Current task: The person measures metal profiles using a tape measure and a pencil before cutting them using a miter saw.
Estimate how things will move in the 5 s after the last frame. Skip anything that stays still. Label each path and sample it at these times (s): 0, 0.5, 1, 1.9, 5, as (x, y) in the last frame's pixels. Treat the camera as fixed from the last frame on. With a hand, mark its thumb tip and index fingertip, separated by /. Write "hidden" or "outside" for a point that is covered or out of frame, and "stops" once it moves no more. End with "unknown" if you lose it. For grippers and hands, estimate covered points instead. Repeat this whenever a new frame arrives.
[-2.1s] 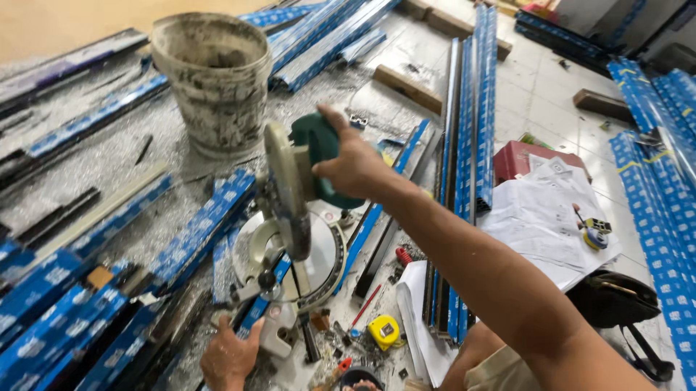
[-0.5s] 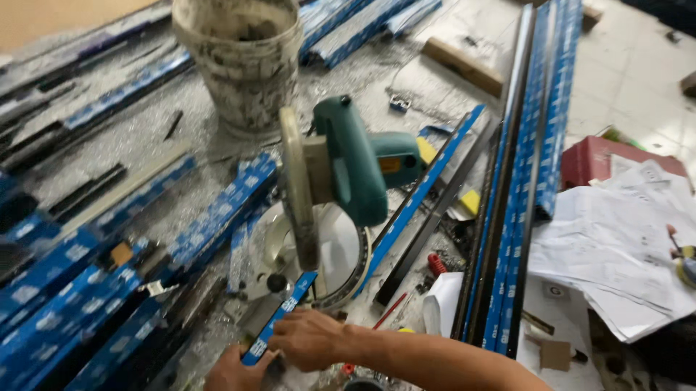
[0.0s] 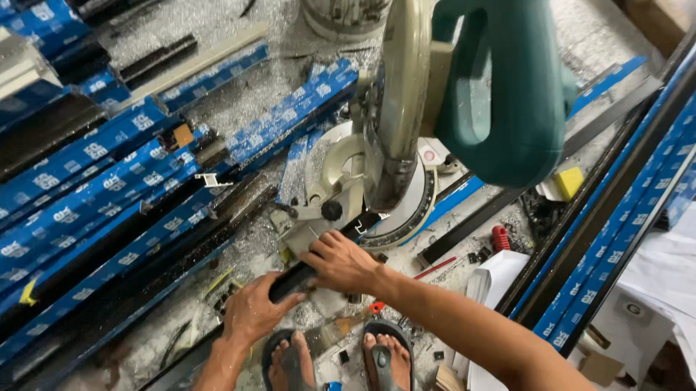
long black metal profile with blue film: (266, 304) (271, 304) (338, 242) (331, 253) (368, 220)
yellow tape measure: (442, 308) (442, 308) (442, 308) (442, 308) (263, 361)
red pencil: (435, 267) (435, 267) (435, 267) (419, 277) (468, 190)
left hand: (301, 295)/(284, 278) (288, 302)/(280, 287) (292, 359)/(295, 344) (254, 329)/(261, 286) (281, 347)/(255, 317)
right hand: (306, 285)/(301, 257) (321, 285)/(316, 257) (458, 181)/(454, 167) (443, 278)/(430, 270) (443, 197)/(436, 199)

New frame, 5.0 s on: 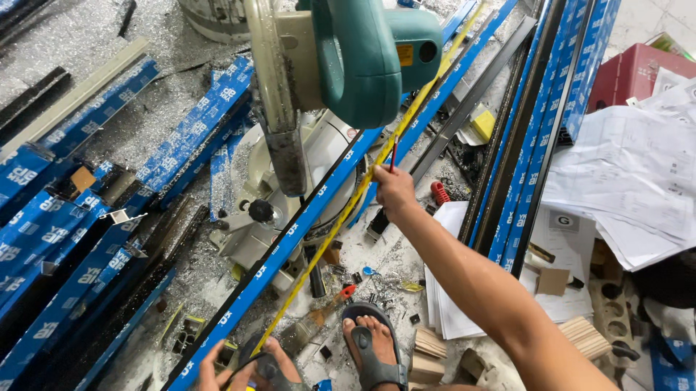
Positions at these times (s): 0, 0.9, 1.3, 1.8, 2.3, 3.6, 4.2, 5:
long black metal profile with blue film: (310, 212) (243, 309) (234, 314) (232, 312) (230, 313) (224, 320) (222, 321) (237, 303)
yellow tape measure: (244, 386) (242, 390) (240, 388) (237, 388) (236, 389) (234, 390) outside outside
red pencil: (394, 155) (383, 162) (334, 218) (314, 219) (317, 218) (315, 220) (317, 220) (372, 301)
left hand: (256, 365)/(221, 345) (232, 350)/(203, 325) (229, 349)/(207, 326) (228, 349)/(206, 327) (228, 349)/(205, 327) (228, 350)/(205, 327) (228, 350)/(205, 327) (238, 362)/(231, 331)
right hand: (374, 168)/(369, 172) (369, 171)/(362, 180) (312, 211)/(307, 227) (295, 244)/(293, 244) (297, 245)/(293, 243) (294, 244)/(291, 245) (294, 244)/(293, 246) (337, 297)/(327, 292)

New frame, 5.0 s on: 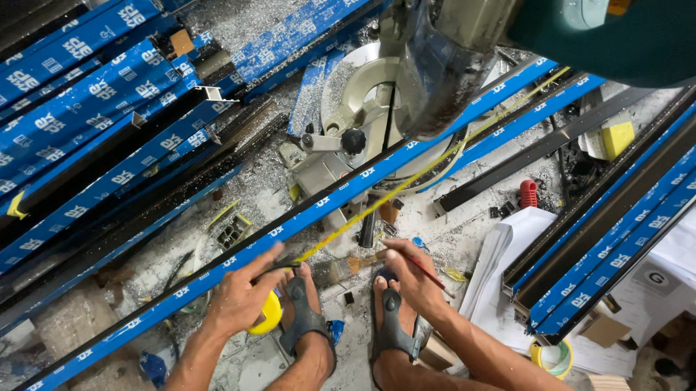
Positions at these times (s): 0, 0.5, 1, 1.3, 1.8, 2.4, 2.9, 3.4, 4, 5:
miter saw with green handle: (462, 65) (462, 65) (462, 65) (462, 65) (462, 65) (462, 65) (462, 65) (462, 65) (485, 26) (401, 92)
long black metal profile with blue film: (288, 223) (288, 223) (288, 223) (288, 223) (286, 227) (284, 228) (270, 214) (268, 207) (246, 220) (231, 229)
yellow tape measure: (264, 313) (338, 302) (365, 299) (441, 261) (457, 257) stops
red pencil: (424, 272) (393, 284) (408, 279) (470, 266) (460, 271) (460, 255) (456, 257) (450, 257) stops
left hand: (278, 273)/(277, 242) (358, 260)/(351, 262) (371, 256)/(361, 251) (297, 217)/(276, 205) (276, 213)/(267, 239) (314, 235)/(277, 221) (329, 190)/(283, 163) (334, 178)/(289, 163) (323, 179)/(291, 155) (320, 175)/(294, 162)
right hand: (390, 253)/(380, 244) (357, 294)/(348, 264) (367, 292)/(367, 264) (442, 255)/(439, 237) (461, 254)/(461, 231) (469, 257)/(469, 228) (479, 262)/(473, 223) (497, 230)/(515, 191) outside (428, 187)/(462, 157)

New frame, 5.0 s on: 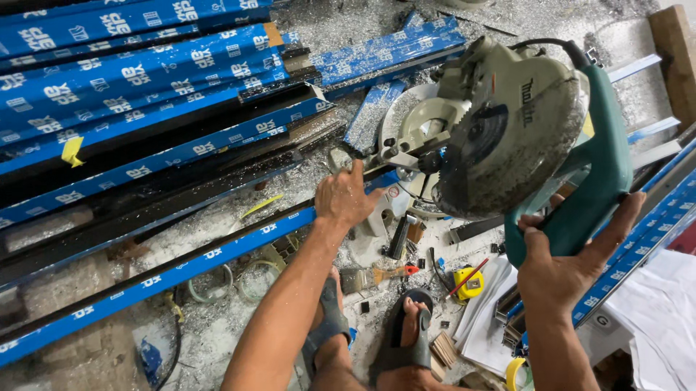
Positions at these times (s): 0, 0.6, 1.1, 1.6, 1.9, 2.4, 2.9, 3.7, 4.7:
miter saw with green handle: (522, 141) (518, 142) (525, 141) (583, 106) (601, 98) (601, 98) (601, 98) (601, 98) (545, 142)
long black metal profile with blue film: (288, 223) (284, 223) (288, 220) (305, 217) (311, 215) (300, 215) (303, 214) (305, 217) (290, 221)
right hand: (539, 219)/(631, 203) (535, 220)/(624, 206) (545, 221)/(644, 200) outside (589, 168)/(560, 154) (434, 178)/(434, 160) (416, 171)/(433, 158) (428, 178)/(445, 151) (587, 210)/(695, 162)

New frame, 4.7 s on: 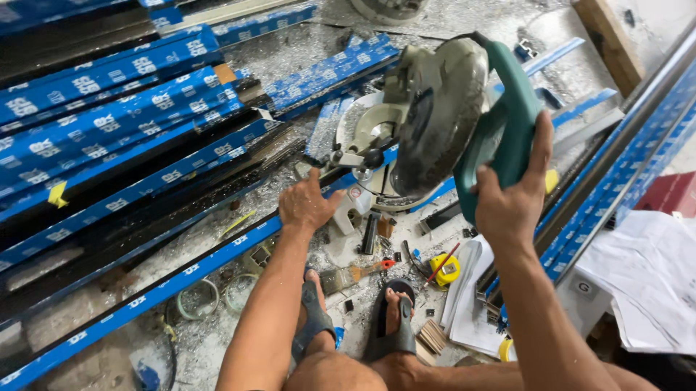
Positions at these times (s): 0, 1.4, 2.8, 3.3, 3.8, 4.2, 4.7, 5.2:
miter saw with green handle: (451, 119) (437, 131) (443, 143) (442, 144) (461, 132) (487, 100) (461, 89) (461, 89)
long black metal profile with blue film: (261, 230) (246, 240) (288, 216) (284, 218) (253, 236) (254, 239) (293, 211) (315, 197)
cut length of black profile with blue film: hidden hidden hidden hidden (526, 93) (526, 93) (526, 93) (518, 114)
right hand: (489, 169)/(549, 111) (464, 191)/(514, 153) (442, 206)/(484, 182) (435, 211)/(474, 189) (468, 185)/(516, 140) (535, 78)/(624, 2) (475, 142)/(471, 137) (471, 149)/(467, 153)

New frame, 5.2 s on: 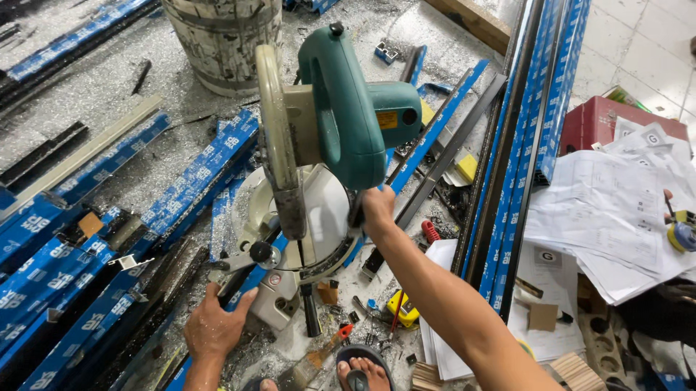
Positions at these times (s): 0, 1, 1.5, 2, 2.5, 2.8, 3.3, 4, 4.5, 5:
long black metal profile with blue film: (228, 310) (206, 339) outside outside (238, 385) outside outside outside outside (108, 368)
cut length of black profile with blue film: (386, 141) (410, 221) stops
short black profile piece: (237, 280) (237, 280) (237, 280) (237, 280) (285, 307) (303, 313) (309, 333) (213, 348) (197, 342) (427, 243)
left hand: (252, 293)/(213, 283) (208, 324)/(191, 342) (201, 328)/(201, 348) (203, 335)/(204, 356) (249, 367)/outside outside outside outside outside outside/(200, 384)
right hand: (365, 188)/(366, 190) (348, 250)/(345, 231) (269, 258)/(265, 253) (251, 275)/(228, 256) (260, 314)/(250, 321) (270, 368)/(285, 330) (293, 365)/(300, 333) (215, 375)/(225, 331) (236, 345)/(235, 325) (401, 259)/(406, 264)

